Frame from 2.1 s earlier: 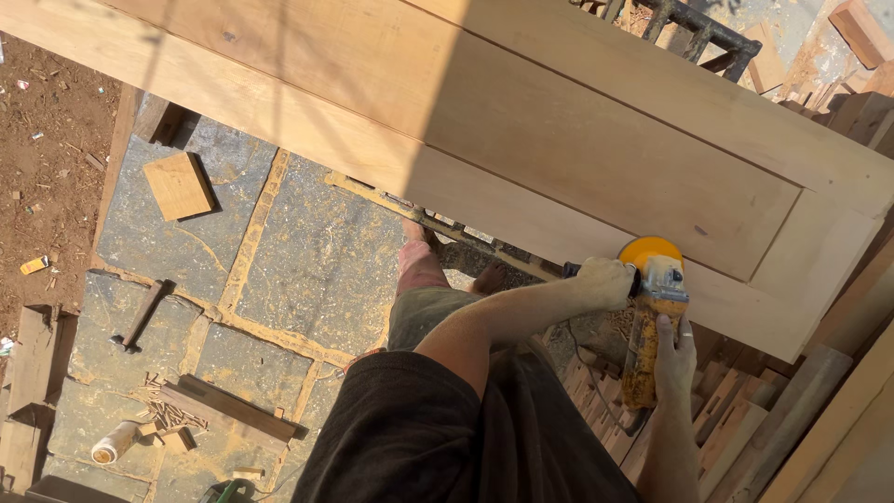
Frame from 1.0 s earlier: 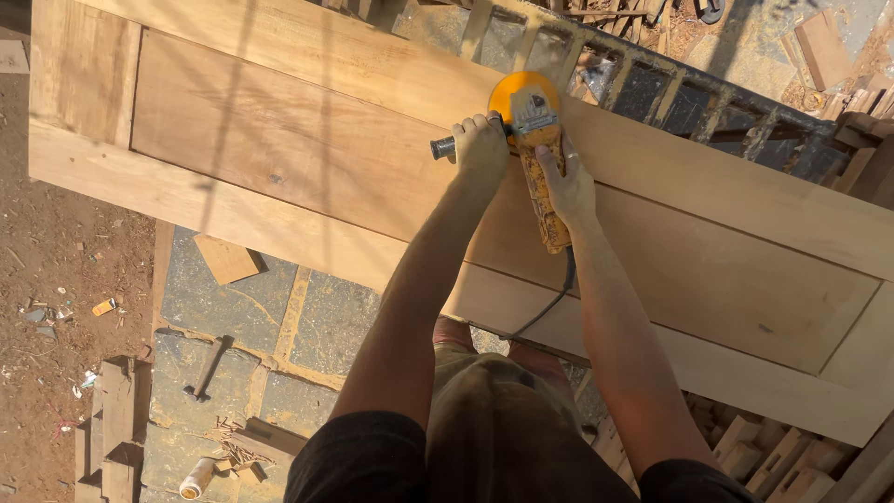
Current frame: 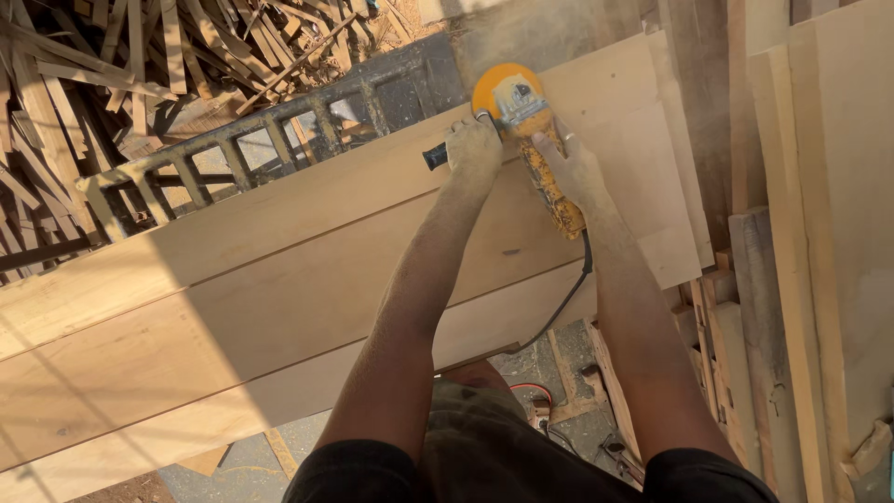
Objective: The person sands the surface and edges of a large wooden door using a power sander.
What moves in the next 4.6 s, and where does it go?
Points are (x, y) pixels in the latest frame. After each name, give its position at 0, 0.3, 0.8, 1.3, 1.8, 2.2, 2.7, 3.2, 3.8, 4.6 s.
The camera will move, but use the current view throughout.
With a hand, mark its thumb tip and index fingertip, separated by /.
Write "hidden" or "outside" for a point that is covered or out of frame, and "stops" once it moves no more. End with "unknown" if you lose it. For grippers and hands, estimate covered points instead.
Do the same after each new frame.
yellow power sander: (532, 130) (612, 136) (506, 187) (387, 232) (278, 290) (186, 344) (216, 324) (335, 251) (438, 222) (139, 341)
left hand: (488, 134)/(479, 122) (566, 127)/(560, 114) (465, 187)/(455, 173) (358, 246)/(344, 234) (258, 302)/(244, 294) (182, 367)/(165, 358) (208, 336)/(194, 330) (316, 265)/(300, 256) (412, 220)/(400, 191) (132, 351)/(116, 347)
right hand: (538, 134)/(557, 115) (620, 146)/(621, 129) (507, 200)/(518, 175) (376, 250)/(394, 217) (257, 311)/(278, 269) (163, 370)/(177, 323) (190, 350)/(208, 307) (321, 268)/(341, 235) (437, 224)/(438, 201) (103, 367)/(113, 322)

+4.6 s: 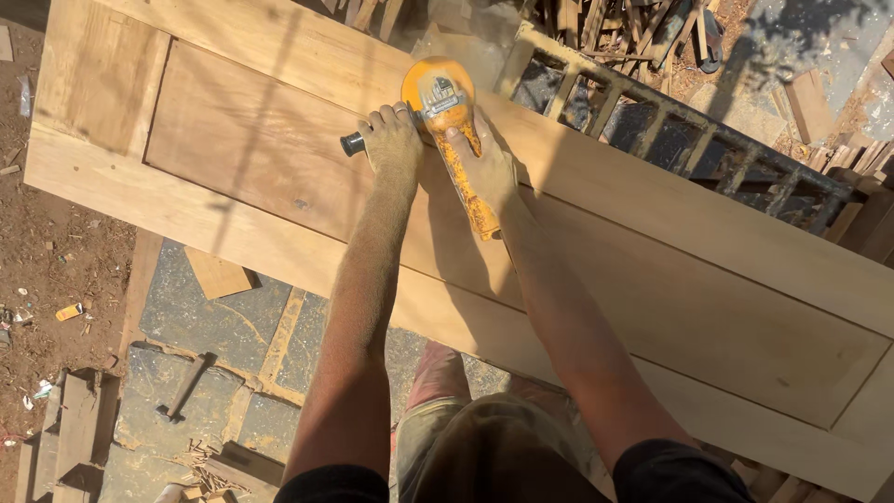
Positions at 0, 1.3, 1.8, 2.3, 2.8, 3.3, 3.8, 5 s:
yellow power sander: (451, 131) (869, 287) (779, 295) (588, 233) (438, 201) (516, 268) (658, 384) (481, 229)
left hand: (409, 128)/(398, 112) (826, 247)/(831, 233) (731, 264)/(734, 246) (543, 220)/(537, 202) (395, 203)/(388, 191) (472, 266)/(465, 251) (621, 361)/(616, 345) (437, 230)/(429, 208)
right hand: (454, 132)/(478, 104) outside (804, 310)/(803, 298) (603, 244)/(613, 225) (440, 211)/(455, 183) (523, 284)/(538, 257) (669, 394)/(678, 380) (497, 244)/(517, 215)

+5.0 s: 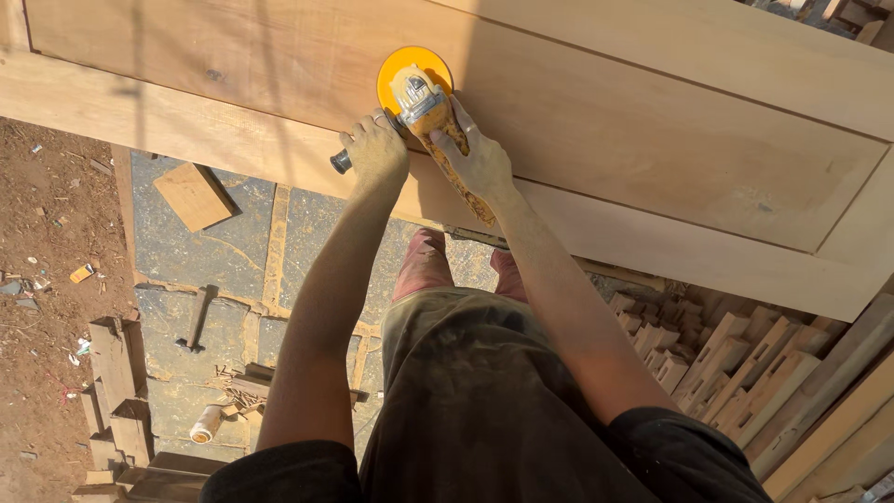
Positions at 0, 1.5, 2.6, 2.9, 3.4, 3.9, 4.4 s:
yellow power sander: (433, 123) (866, 101) (861, 129) (809, 184) (726, 210) (649, 201) (523, 188)
left hand: (392, 135)/(378, 112) (809, 70)/(814, 49) (798, 105)/(807, 77) (746, 161)/(746, 139) (664, 193)/(664, 167) (586, 194)/(585, 167) (471, 185)/(463, 165)
right hand: (441, 136)/(465, 97) outside outside (849, 196)/(853, 183) (754, 231)/(769, 210) (667, 225)/(687, 194) (528, 208)/(552, 173)

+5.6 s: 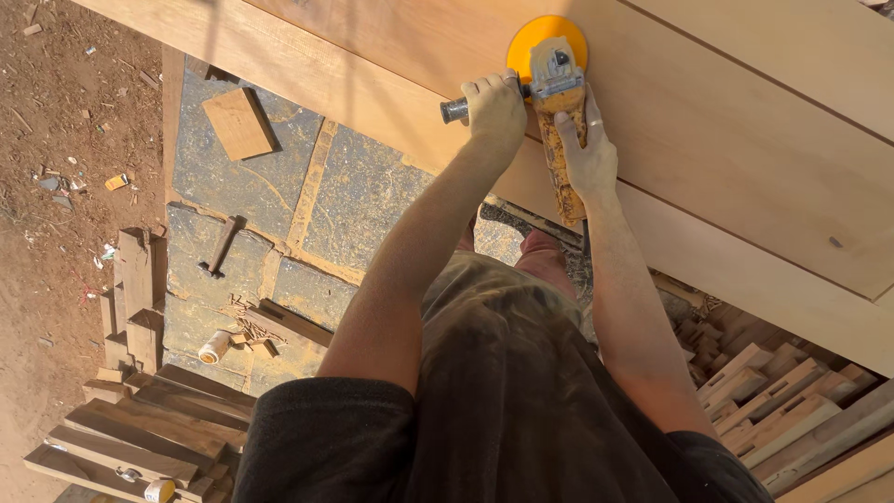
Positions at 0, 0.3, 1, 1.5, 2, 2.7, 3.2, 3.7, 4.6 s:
yellow power sander: (559, 103) (639, 139) (831, 248) (671, 125) (495, 40) (834, 148) outside (779, 266) (551, 103)
left hand: (505, 99)/(499, 85) (585, 131)/(579, 109) (798, 215)/(812, 186) (629, 102)/(633, 75) (446, 48)/(434, 22) (763, 122)/(769, 93) (853, 202)/(869, 176) (725, 239)/(741, 210) (500, 108)/(495, 74)
right hand: (557, 116)/(587, 86) (646, 153)/(672, 128) (848, 259)/(851, 240) (677, 140)/(702, 123) (502, 54)/(541, 19) (873, 167)/(893, 148) outside (795, 285)/(803, 274) (568, 131)/(600, 97)

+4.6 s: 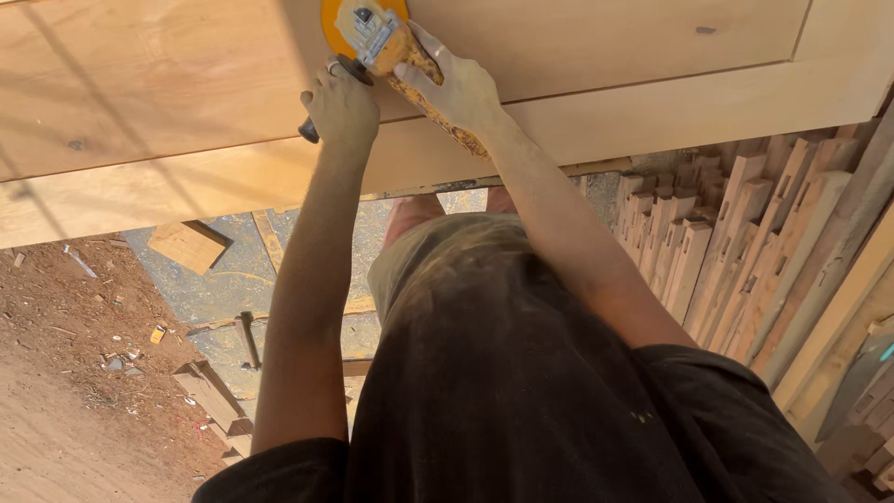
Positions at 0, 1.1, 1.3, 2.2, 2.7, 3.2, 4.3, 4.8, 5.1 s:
yellow power sander: (391, 56) (704, 182) (660, 97) (752, 38) (665, 75) (519, 104) (475, 131) (592, 94) (680, 100)
left hand: (361, 87)/(336, 61) (637, 173)/(641, 153) (594, 102)/(596, 73) (678, 16)/outside (592, 77)/(590, 46) (467, 116)/(455, 92) (436, 139)/(420, 120) (542, 98)/(532, 82) (632, 90)/(628, 66)
right hand: (404, 73)/(424, 23) (711, 190)/(726, 166) (672, 114)/(701, 82) (788, 33)/(797, 20) (681, 89)/(705, 61) (522, 120)/(542, 79) (468, 146)/(488, 107) (597, 102)/(616, 71) (692, 109)/(694, 88)

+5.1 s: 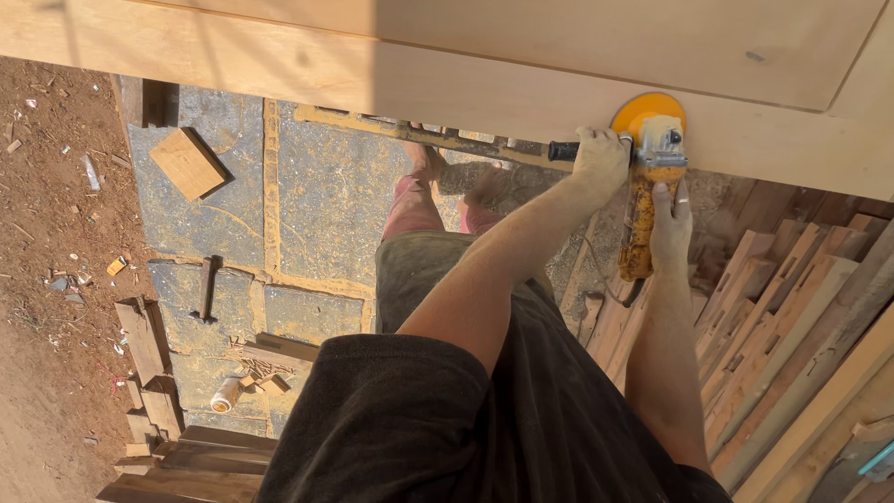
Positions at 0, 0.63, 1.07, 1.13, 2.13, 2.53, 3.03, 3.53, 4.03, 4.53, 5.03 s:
yellow power sander: (654, 176) (459, 151) (418, 196) (416, 199) (229, 203) (148, 203) (74, 161) (87, 180) (135, 202) (125, 210) (64, 71)
left hand: (615, 159)/(614, 139) (419, 153)/(414, 137) (384, 204)/(370, 195) (387, 209)/(372, 199) (211, 219)/(200, 211) (149, 216)/(139, 212) (91, 188)/(83, 178) (101, 200)/(90, 193) (145, 221)/(135, 211) (129, 230)/(121, 216) (75, 96)/(68, 83)
right hand: (663, 183)/(666, 168) (458, 159)/(480, 133) (409, 200)/(425, 178) (413, 203)/(429, 191) (216, 211)/(242, 178) (118, 212)/(129, 174) (34, 182)/(54, 142) (49, 193)/(67, 156) (98, 218)/(117, 184) (100, 222)/(111, 188) (9, 81)/(33, 48)

